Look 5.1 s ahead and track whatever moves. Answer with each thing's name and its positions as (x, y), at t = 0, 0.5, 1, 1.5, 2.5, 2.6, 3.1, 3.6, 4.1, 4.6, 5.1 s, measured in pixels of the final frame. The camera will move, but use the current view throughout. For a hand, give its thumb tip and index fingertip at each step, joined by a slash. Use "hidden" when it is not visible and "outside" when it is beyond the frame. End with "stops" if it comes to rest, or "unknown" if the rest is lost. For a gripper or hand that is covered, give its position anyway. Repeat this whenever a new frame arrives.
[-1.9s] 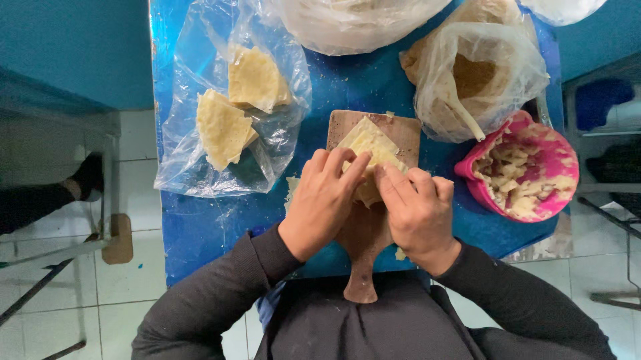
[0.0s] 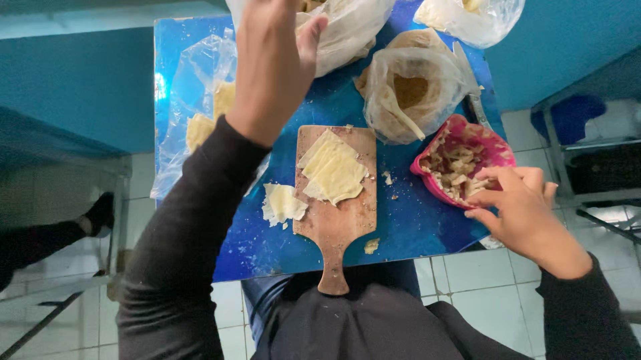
cream plastic spoon: (405, 119) (405, 119) (405, 119) (411, 92) (432, 89) (435, 89) (436, 93) (445, 101) (366, 178) (380, 169) (407, 113)
left hand: (317, 19)/outside (325, 185)/(316, 178) (327, 185)/(320, 175) (325, 181)/(318, 171) (326, 176)/(324, 168) (327, 177)/(324, 169) (324, 180)/(317, 170) (330, 184)/(322, 179) (333, 181)/(323, 167) (321, 186)/(322, 159) (334, 179)/(335, 154)
right hand: (468, 218)/(475, 207) (387, 202)/(353, 175) (417, 152)/(410, 141) (436, 99)/(429, 93) (444, 71)/(440, 77) (457, 67)/(452, 77) (459, 80)/(452, 87) (485, 86)/(476, 93) (385, 181)/(381, 174) (394, 189)/(390, 179) (373, 175)/(375, 163)

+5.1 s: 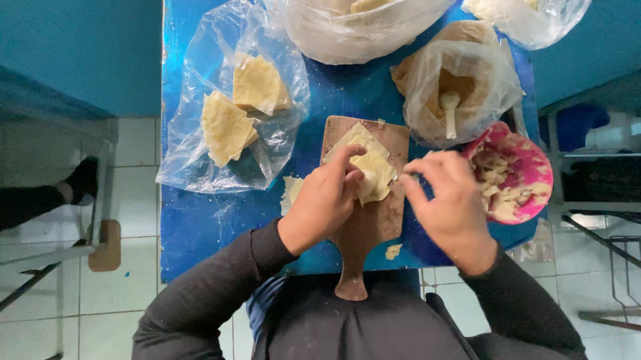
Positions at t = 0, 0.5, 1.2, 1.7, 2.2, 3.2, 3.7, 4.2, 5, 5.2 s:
cream plastic spoon: (450, 114) (450, 114) (450, 114) (450, 114) (450, 114) (450, 114) (450, 114) (450, 114) (450, 114) (452, 101)
yellow pastry wrapper: (367, 167) (366, 169) (364, 171) (364, 169) (364, 170) (361, 161) (359, 153) (355, 142) (377, 26) hidden
left hand: (359, 176)/(363, 150) (355, 187)/(363, 168) (352, 196)/(362, 186) (360, 186)/(357, 179) (352, 192)/(357, 185) (343, 188)/(354, 173) (339, 179)/(351, 165) (348, 172)/(348, 132) (380, 40)/(386, 15) outside
right hand: (404, 177)/(409, 165) (385, 190)/(389, 181) (385, 206)/(374, 189) (377, 184)/(384, 184) (378, 194)/(373, 181) (373, 172)/(371, 165) (370, 172)/(364, 161) (375, 162)/(360, 140) (445, 142)/(436, 124) (446, 115)/(442, 106)

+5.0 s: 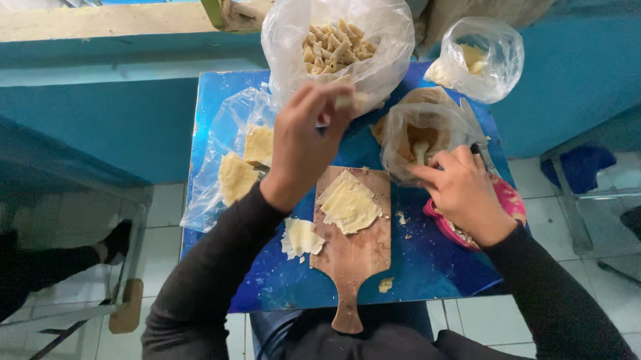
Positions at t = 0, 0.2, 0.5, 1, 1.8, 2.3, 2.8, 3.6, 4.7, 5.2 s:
cream plastic spoon: (421, 156) (421, 151) (434, 139) (448, 143) (372, 204) (415, 180) (435, 149) stops
left hand: (348, 110)/(348, 94) (325, 36)/outside (327, 131)/(326, 115) (340, 217)/(331, 205) (337, 213)/(333, 208) (345, 210)/(341, 200) (349, 218)/(340, 193) (351, 219)/(358, 202) (351, 216)/(353, 212) (349, 211)/(348, 206)
right hand: (423, 185)/(413, 170) (421, 162)/(416, 156) (436, 137)/(432, 133) (482, 135)/(470, 136) (388, 214)/(383, 205) (444, 178)/(435, 176) (392, 201)/(392, 189) (371, 215)/(372, 204) (370, 216)/(369, 209) (365, 208)/(364, 204)

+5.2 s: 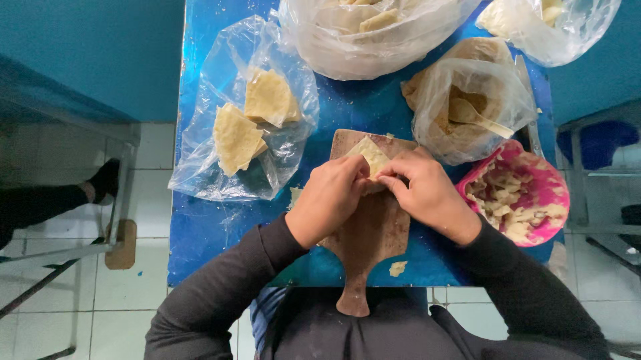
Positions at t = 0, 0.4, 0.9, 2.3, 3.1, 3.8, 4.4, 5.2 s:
cream plastic spoon: (479, 119) (479, 119) (479, 119) (479, 119) (479, 119) (479, 119) (478, 114) (503, 109)
yellow pastry wrapper: (371, 168) (369, 164) (369, 166) (372, 183) (443, 138) hidden hidden hidden
torn pale wrapper scrap: (294, 197) (294, 197) (294, 197) (294, 197) (316, 231) (302, 224) (320, 227) hidden
left hand: (364, 180)/(363, 174) (359, 188)/(367, 179) (362, 188)/(365, 176) (306, 186)/(321, 168) (302, 218)/(294, 200) (292, 220)/(286, 199) (310, 201)/(305, 171) (348, 177)/(343, 170)
right hand: (383, 179)/(382, 173) (384, 183)/(380, 177) (380, 174)/(377, 170) (377, 194)/(379, 174) (467, 143)/(457, 134) (530, 16)/(533, 14) (480, 122)/(484, 114) (537, 107)/(527, 108)

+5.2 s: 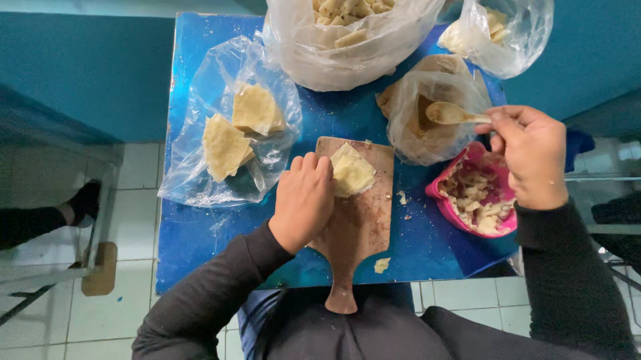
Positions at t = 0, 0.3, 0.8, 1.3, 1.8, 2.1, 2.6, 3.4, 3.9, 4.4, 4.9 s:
cream plastic spoon: (465, 116) (399, 163) (403, 156) (428, 127) stops
yellow pastry wrapper: (351, 171) (351, 171) (350, 172) (348, 172) (350, 172) (353, 173) (350, 172) (344, 168) (340, 163) stops
left hand: (331, 183)/(325, 176) (336, 180)/(332, 169) (328, 183)/(328, 174) (332, 185)/(327, 165) (337, 183)/(338, 162) (343, 179)/(348, 159) (340, 195)/(351, 182) (334, 183)/(338, 180) (329, 176)/(337, 170) (324, 172)/(330, 168) (329, 173)/(333, 166)
right hand: (493, 113)/(486, 115) (427, 159)/(418, 156) (432, 181)/(427, 170) (385, 180)/(365, 166) (379, 177)/(364, 167) (369, 183)/(375, 178) (362, 183)/(363, 170) (351, 188)/(349, 180) (344, 172)/(345, 168) (344, 166)/(345, 165) (347, 172)/(346, 168)

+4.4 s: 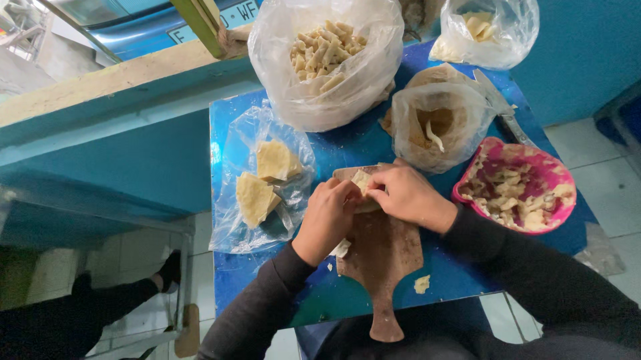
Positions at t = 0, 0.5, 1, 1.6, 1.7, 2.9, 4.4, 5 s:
cream plastic spoon: (434, 136) (434, 136) (434, 136) (434, 136) (434, 136) (434, 136) (450, 118) (407, 160)
yellow pastry wrapper: (364, 188) (363, 187) (362, 188) (357, 184) (356, 182) (348, 173) hidden hidden
left hand: (351, 202)/(356, 197) (355, 202)/(358, 194) (354, 202)/(355, 194) (343, 186)/(348, 176) (337, 181)/(340, 171) (349, 179)/(335, 147) (358, 171)/(354, 154) (348, 196)/(339, 193)
right hand: (370, 193)/(372, 191) (373, 197)/(371, 194) (371, 195)/(369, 192) (376, 193)/(363, 187) (374, 187)/(360, 182) (370, 179)/(371, 178) (468, 102)/(465, 104) (429, 141)/(422, 145)

